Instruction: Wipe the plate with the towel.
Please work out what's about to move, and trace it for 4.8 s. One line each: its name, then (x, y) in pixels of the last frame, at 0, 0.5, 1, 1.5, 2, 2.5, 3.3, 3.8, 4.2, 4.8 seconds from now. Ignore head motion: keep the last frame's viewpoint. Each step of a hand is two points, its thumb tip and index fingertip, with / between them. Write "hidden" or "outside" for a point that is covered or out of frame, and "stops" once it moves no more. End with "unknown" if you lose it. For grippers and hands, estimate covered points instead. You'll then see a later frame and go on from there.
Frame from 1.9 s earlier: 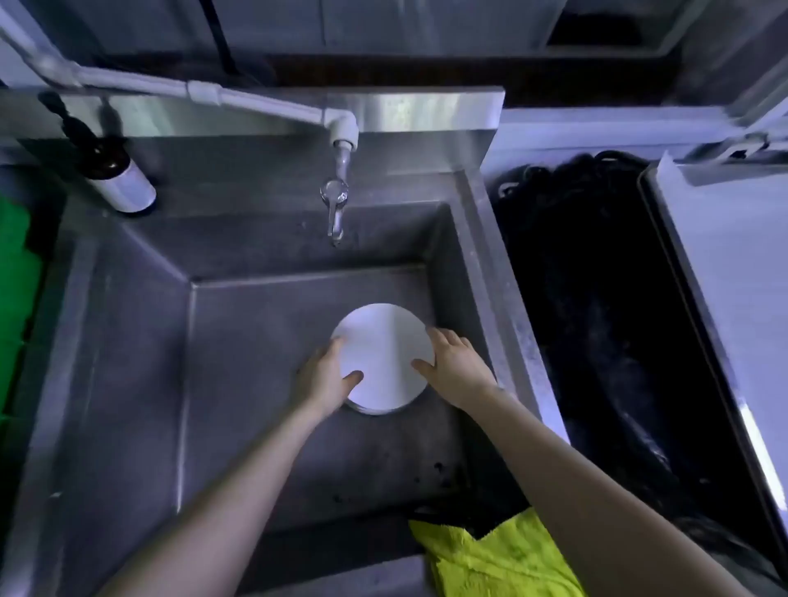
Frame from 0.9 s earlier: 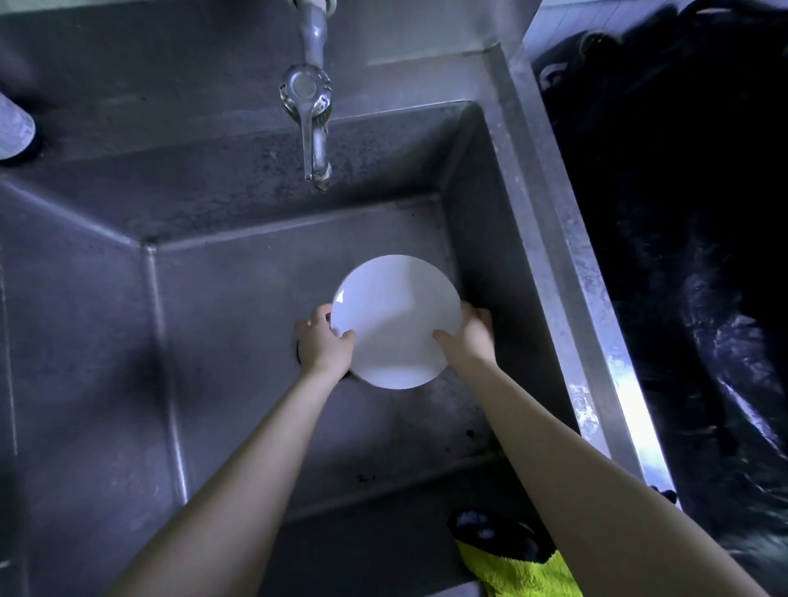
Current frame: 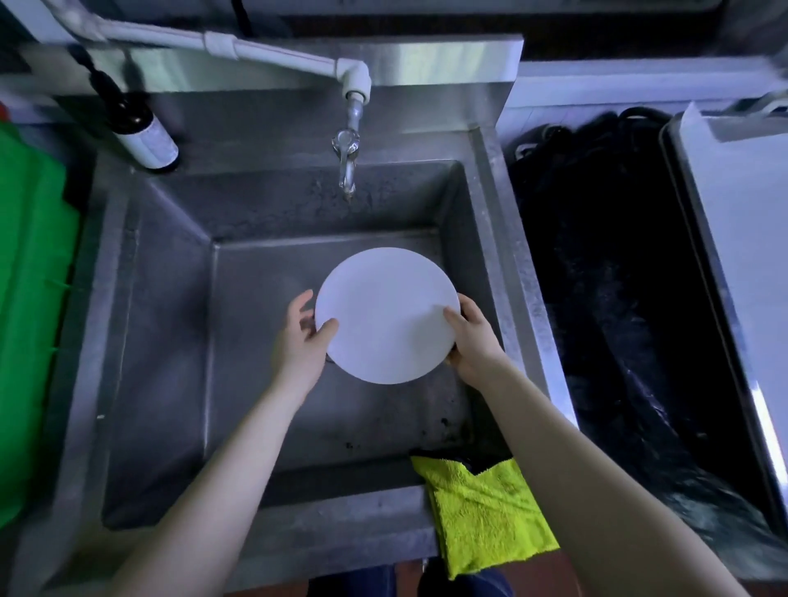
white round plate: (388, 315) (419, 334) (433, 347) (371, 320) (288, 292) (259, 266) (263, 269) (296, 259) (278, 335) (336, 311)
yellow and dark gray towel: (484, 511) (500, 500) (424, 493) (287, 362) (244, 330) (244, 332) (232, 295) (247, 329) (203, 356) (268, 317)
left hand: (332, 318)/(313, 290) (474, 485)/(453, 449) (337, 455)/(342, 468) (399, 388)/(405, 379) (317, 344)/(342, 280) (269, 355)/(278, 280) (309, 290)/(309, 206) (340, 359)/(333, 271) (261, 182)/(241, 176) (249, 215)/(208, 253)
right hand: (445, 309)/(442, 296) (484, 327)/(479, 314) (501, 330)/(491, 317) (432, 311)/(418, 294) (341, 286)/(323, 281) (330, 263)/(307, 239) (328, 271)/(299, 238) (376, 255)/(360, 221) (359, 274)/(334, 235) (372, 176)/(329, 177)

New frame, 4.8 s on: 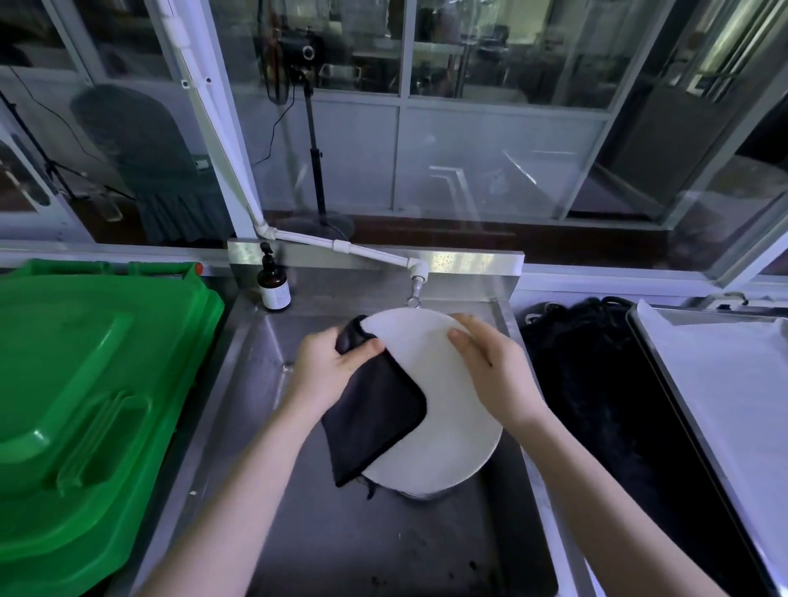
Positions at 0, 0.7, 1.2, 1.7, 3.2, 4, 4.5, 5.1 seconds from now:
white round plate: (421, 401) (412, 385) (401, 362) (421, 415) (416, 394) (429, 422) (438, 409) (443, 441)
yellow and dark gray towel: (371, 406) (351, 406) (365, 431) (360, 409) (350, 416) (367, 429) (371, 427) (377, 440)
left hand: (378, 342)/(351, 360) (356, 336)/(342, 354) (343, 343)/(341, 365) (390, 343)/(361, 359) (367, 331)/(342, 349) (382, 358)/(349, 380) (387, 347)/(368, 369) (426, 369)/(412, 366)
right hand: (454, 328)/(436, 327) (461, 326)/(452, 313) (479, 334)/(463, 329) (420, 332)/(465, 349) (434, 323)/(437, 323) (444, 338)/(478, 372) (458, 321)/(494, 356) (423, 354)/(471, 368)

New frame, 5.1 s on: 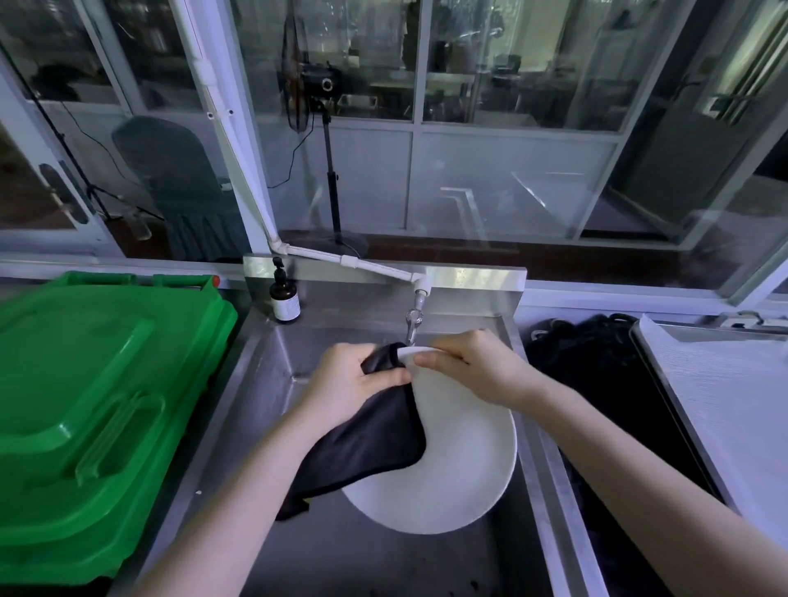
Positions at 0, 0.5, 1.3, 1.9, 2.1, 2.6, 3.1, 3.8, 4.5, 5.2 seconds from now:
white round plate: (428, 439) (404, 372) (414, 408) (383, 419) (407, 437) (391, 360) (404, 364) (405, 360) (412, 365) (428, 354)
yellow and dark gray towel: (367, 437) (351, 420) (345, 430) (331, 443) (338, 448) (371, 418) (330, 407) (377, 342) (386, 338) (376, 339)
left hand: (416, 371)/(402, 368) (347, 324)/(333, 349) (382, 342)/(350, 358) (328, 363)/(314, 399) (387, 361)/(353, 376) (335, 355)/(337, 363) (332, 325)/(342, 338) (405, 342)/(418, 297) (430, 362)/(444, 312) (378, 328)/(376, 280)
right hand: (412, 356)/(455, 369) (452, 320)/(452, 323) (418, 330)/(418, 321) (425, 368)/(422, 376) (399, 356)/(444, 376) (457, 348)/(442, 360) (427, 403)/(399, 379) (444, 317)/(422, 361) (458, 310)/(430, 352) (492, 303)/(455, 322)

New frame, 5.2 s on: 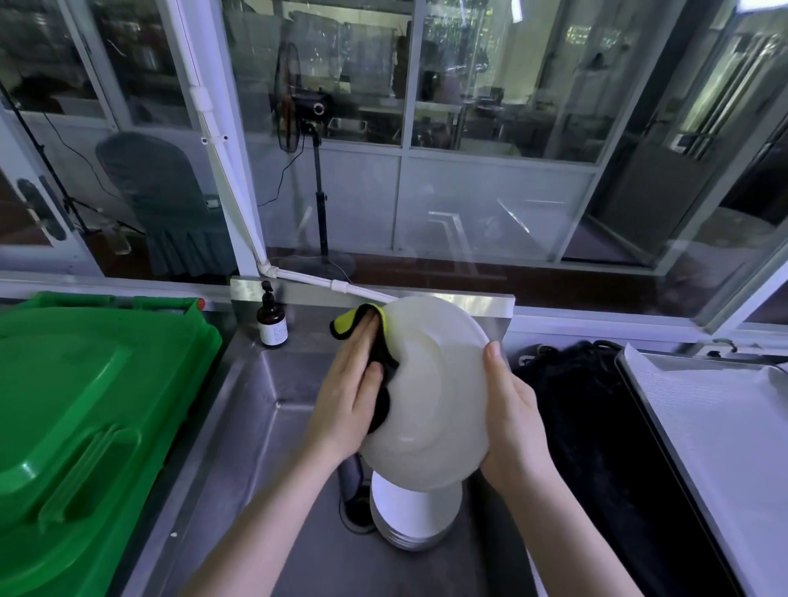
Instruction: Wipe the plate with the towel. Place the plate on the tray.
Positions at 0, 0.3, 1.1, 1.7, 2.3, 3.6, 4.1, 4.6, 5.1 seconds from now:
white round plate: (426, 393) (438, 360) (420, 400) (420, 412) (438, 389) (532, 444) (676, 507) outside outside
yellow and dark gray towel: (372, 375) (378, 424) (382, 407) (381, 421) (385, 420) (428, 479) (530, 524) outside (716, 539)
left hand: (373, 364)/(373, 314) (421, 426)/(427, 368) (433, 356)/(446, 317) (421, 354)/(425, 309) (402, 377)/(403, 326) (454, 368)/(467, 373) (594, 421)/(587, 440) (697, 487)/(693, 469) (742, 443)/(751, 433)
right hand: (490, 342)/(453, 360) (516, 325)/(482, 335) (476, 355)/(440, 356) (476, 358)/(435, 374) (506, 346)/(462, 367) (540, 426)/(548, 430) (676, 563)/(651, 507) outside outside

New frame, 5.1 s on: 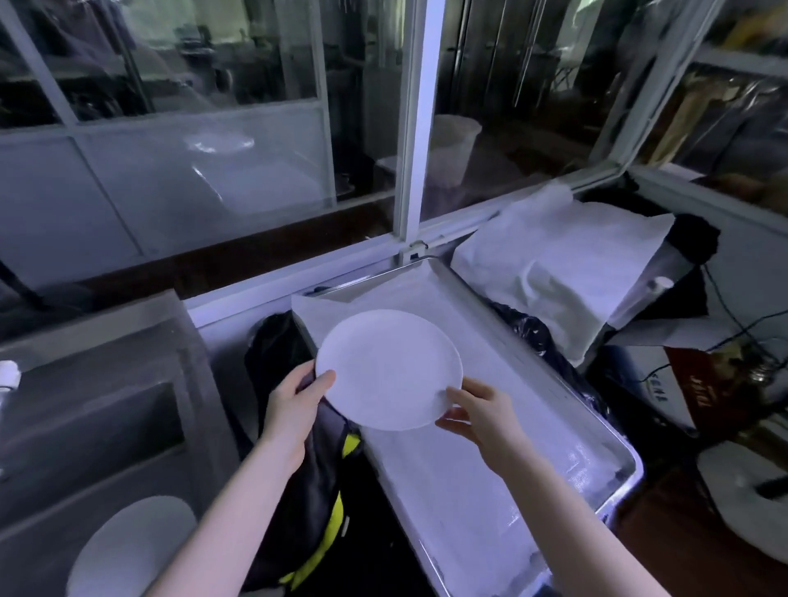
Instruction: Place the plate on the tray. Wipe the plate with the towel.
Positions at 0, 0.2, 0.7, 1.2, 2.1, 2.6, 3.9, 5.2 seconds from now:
white round plate: (389, 369) (405, 349) (398, 339) stops
yellow and dark gray towel: (310, 492) (324, 449) (332, 424) (331, 423) outside outside outside outside
white round plate: (129, 550) (129, 550) (129, 550) (129, 550) (129, 550) (129, 550) (140, 561) outside
left hand: (333, 374)/(332, 363) (352, 367)/(362, 349) (358, 364)/(367, 350) (358, 357)/(359, 338) (49, 503)/(33, 473) outside outside/(62, 593) outside
right hand: (448, 398)/(438, 389) (452, 371)/(443, 361) (441, 355)/(435, 353) (439, 349)/(442, 345) outside outside (175, 542)/(198, 515) outside

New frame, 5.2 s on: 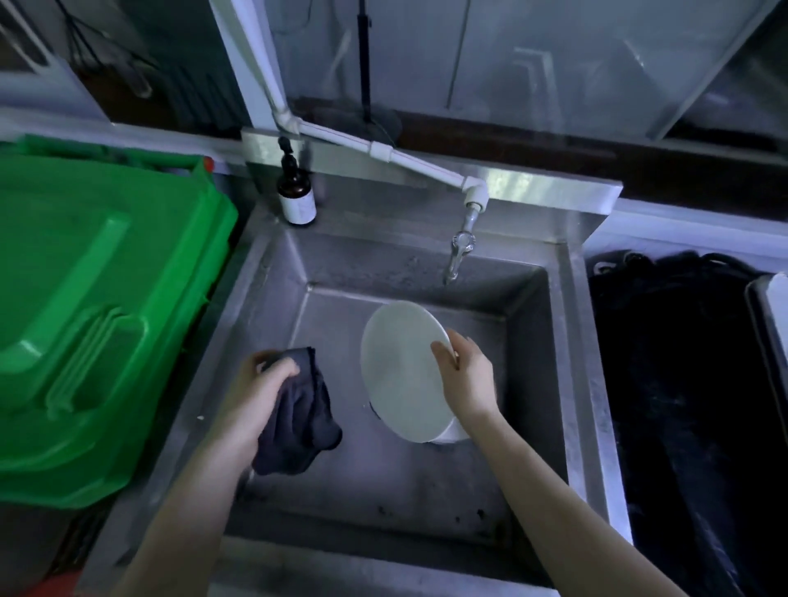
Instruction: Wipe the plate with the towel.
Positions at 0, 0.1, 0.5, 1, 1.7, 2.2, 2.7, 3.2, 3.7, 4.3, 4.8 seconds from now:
yellow and dark gray towel: (295, 412) (314, 398) (398, 364) (407, 354) (460, 367) (487, 378) (471, 380) (431, 365) (442, 398) (452, 386) (435, 386)
white round plate: (409, 370) (407, 372) (413, 349) (441, 324) (447, 336) (472, 330) (497, 330) (496, 395) (533, 390) (526, 332) (520, 348)
left hand: (295, 369)/(291, 359) (309, 359)/(301, 332) (443, 391)/(444, 330) (450, 397)/(456, 330) (520, 395)/(530, 324) (534, 414)/(558, 343) (513, 425)/(527, 348) (506, 278)/(495, 215) (487, 295)/(466, 275) (440, 269)/(413, 306) (435, 272)/(417, 287)
right hand: (438, 344)/(431, 350) (438, 342)/(428, 341) (483, 309)/(463, 337) (530, 271)/(496, 302) (553, 291)/(515, 305) (593, 294)/(547, 310) (629, 286)/(588, 334) (589, 331)/(575, 369) (634, 313)/(629, 365) (661, 275)/(631, 312) (633, 274)/(627, 329)

